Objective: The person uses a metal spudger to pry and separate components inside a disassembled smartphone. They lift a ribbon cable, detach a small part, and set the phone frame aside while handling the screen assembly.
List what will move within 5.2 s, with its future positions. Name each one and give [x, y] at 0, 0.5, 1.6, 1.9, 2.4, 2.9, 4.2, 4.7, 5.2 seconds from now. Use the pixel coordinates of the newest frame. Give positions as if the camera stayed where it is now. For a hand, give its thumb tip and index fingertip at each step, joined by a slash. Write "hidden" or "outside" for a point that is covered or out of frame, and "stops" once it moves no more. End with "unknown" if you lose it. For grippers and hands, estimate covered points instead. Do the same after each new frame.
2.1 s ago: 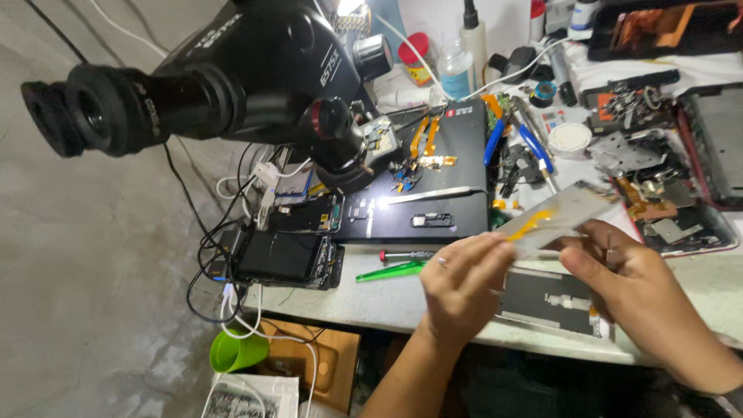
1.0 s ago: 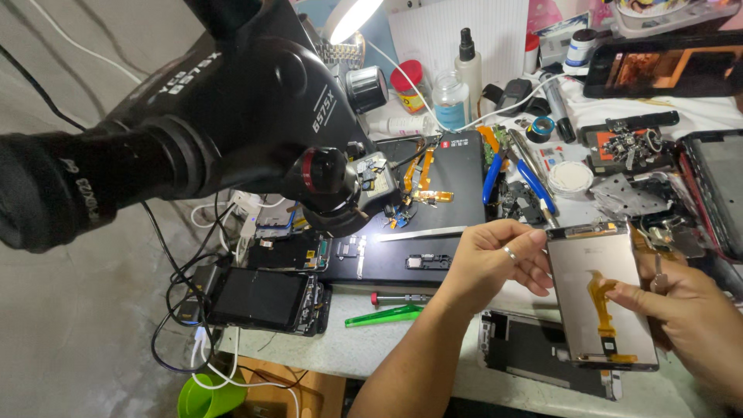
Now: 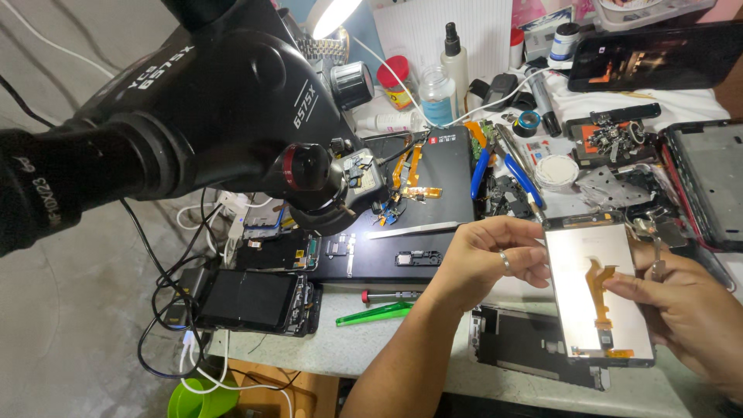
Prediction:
phone screen assembly with orange ribbon cable: [597, 290] [594, 288] [607, 268] [598, 272] [619, 253] [626, 250] [589, 286] [586, 283] [583, 281]
thin metal spudger: [657, 265] [652, 277] [679, 252] [660, 255] [693, 241] [702, 242] [648, 270] [643, 273] [639, 276]
left hand: [537, 251]/[544, 237] [534, 243]/[540, 245] [555, 247]/[556, 254] [553, 242]/[558, 248] [567, 269]/[567, 273] [571, 282]/[569, 276] [533, 237]/[534, 240] [536, 243]/[531, 246] [539, 253]/[525, 242]
right hand: [614, 276]/[608, 275] [610, 283]/[596, 278] [626, 257]/[610, 258] [614, 262]/[598, 262] [642, 243]/[626, 243] [644, 242]/[634, 243] [606, 281]/[597, 276] [603, 285]/[590, 273] [591, 283]/[591, 276]

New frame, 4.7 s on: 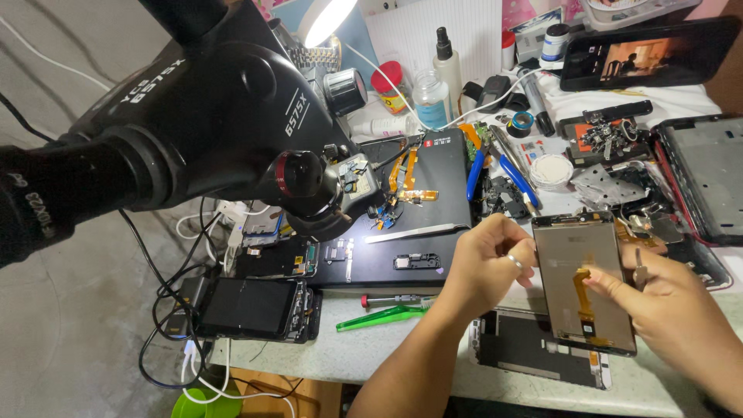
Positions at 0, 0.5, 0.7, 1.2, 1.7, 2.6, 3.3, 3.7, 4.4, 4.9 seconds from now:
phone screen assembly with orange ribbon cable: [583, 282] [580, 281] [590, 278] [586, 283] [595, 284] [655, 259] [672, 230] [703, 228] [672, 283] [655, 313]
thin metal spudger: [640, 271] [636, 274] [658, 258] [650, 266] [664, 260] hidden outside [657, 303] [462, 380] outside
white phone frame with black inner plate: [540, 348] [540, 348] [540, 348] [540, 348] [540, 348] [540, 348] [540, 348] [540, 348] [540, 348] [508, 383]
left hand: [531, 243]/[527, 246] [534, 253]/[520, 242] [531, 251]/[522, 243] [541, 242]/[541, 250] [542, 258]/[553, 245] [554, 279]/[555, 278] [619, 325]/[598, 298] [603, 327]/[610, 309] [488, 359]/[502, 347] [477, 416]/[488, 401]
right hand: [600, 284]/[588, 272] [588, 282]/[588, 275] [605, 269]/[599, 269] [603, 275]/[586, 270] [613, 272]/[589, 262] [648, 254]/[643, 254] [694, 237]/[701, 233] [733, 250]/[728, 256] [679, 292]/[694, 276] [606, 327]/[616, 289]

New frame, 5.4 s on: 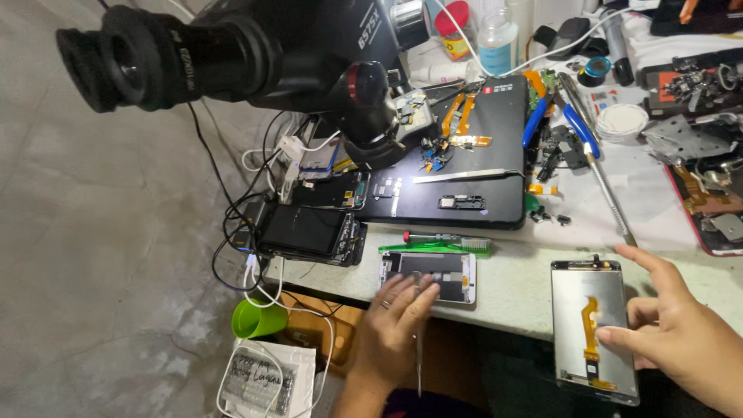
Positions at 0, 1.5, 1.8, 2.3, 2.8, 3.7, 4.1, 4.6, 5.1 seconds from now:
phone screen assembly with orange ribbon cable: [593, 331] [589, 295] stops
thin metal spudger: [419, 343] [510, 351] [500, 363] [498, 365] [505, 356] [510, 351] [502, 356] stops
left hand: [424, 307]/[434, 285] [534, 331]/[539, 318] [522, 348]/[525, 339] [524, 349]/[526, 345] [528, 339]/[529, 333] [533, 334]/[534, 325] [527, 342]/[526, 334] [528, 346]/[525, 344] [531, 345]/[530, 340]
right hand: [609, 334]/[630, 265] [569, 330]/[582, 265] [569, 329]/[567, 269] [570, 332]/[571, 272] [569, 333]/[574, 267] [571, 332]/[584, 258] stops

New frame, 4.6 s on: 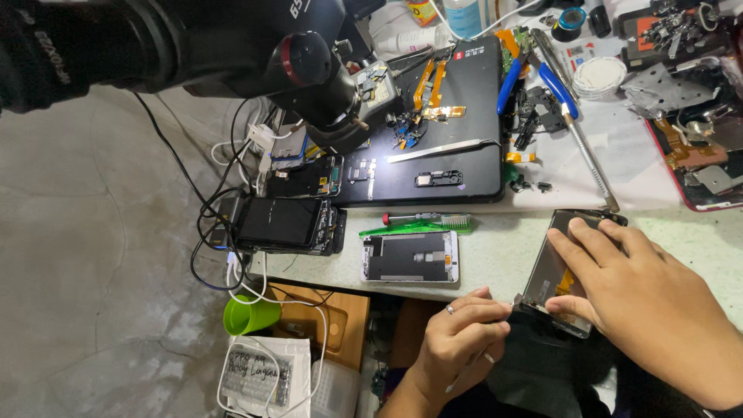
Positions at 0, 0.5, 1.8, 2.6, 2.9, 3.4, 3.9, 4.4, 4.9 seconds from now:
thin metal spudger: [478, 351] [483, 349] [487, 348] [486, 332] [481, 341] [485, 343] [490, 333] [493, 335] [485, 350]
left hand: [508, 331]/[505, 328] [511, 329]/[510, 324] [515, 324]/[513, 318] [513, 313]/[513, 308] [512, 321]/[509, 320] [515, 319]/[512, 317] [516, 316]/[514, 312] [518, 315]/[518, 311] [512, 333]/[510, 326]

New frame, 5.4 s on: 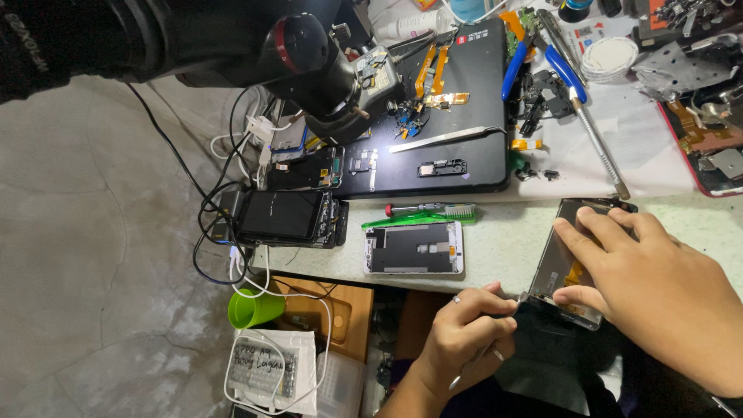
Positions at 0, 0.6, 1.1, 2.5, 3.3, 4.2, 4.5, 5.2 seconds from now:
thin metal spudger: [483, 346] [481, 346] [483, 345] [484, 341] [493, 335] [484, 338] [494, 335] [497, 333]
left hand: [515, 326]/[512, 327] [511, 328]/[509, 328] [513, 325]/[511, 325] [517, 321]/[513, 319] [520, 319]/[516, 313] [518, 316]/[515, 314] [525, 316]/[521, 309] [526, 314]/[522, 309]

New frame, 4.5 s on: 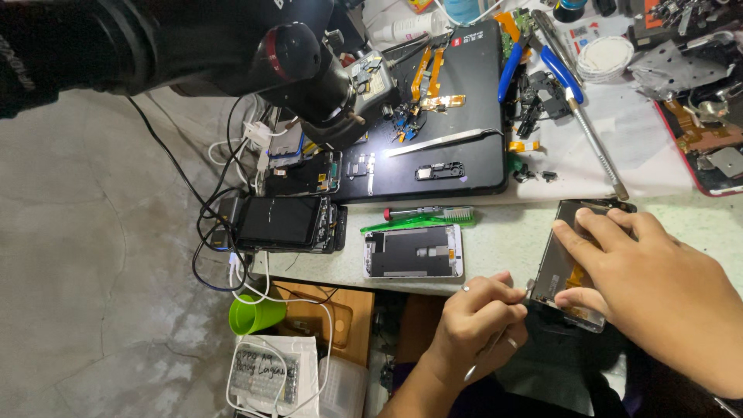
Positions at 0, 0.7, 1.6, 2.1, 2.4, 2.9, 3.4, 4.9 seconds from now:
phone screen assembly with orange ribbon cable: [582, 264] [581, 263] [581, 264] [582, 264] [584, 263] [582, 263] [583, 260] [606, 272]
thin metal spudger: [495, 338] [497, 336] [493, 344] [489, 343] [487, 347] [487, 351] [489, 353] [508, 327]
left hand: [525, 317]/[521, 311] [526, 315]/[522, 311] [522, 323]/[518, 319] [516, 324]/[513, 323] [519, 323]/[512, 326] [518, 331]/[513, 332] [519, 326]/[514, 329] [526, 289]/[520, 283]
right hand: [562, 303]/[565, 226] [562, 303]/[568, 227] [560, 305]/[566, 228] [561, 303]/[565, 226] [561, 301]/[566, 225] [561, 302]/[565, 225] [562, 300]/[565, 225] [563, 315]/[536, 263]

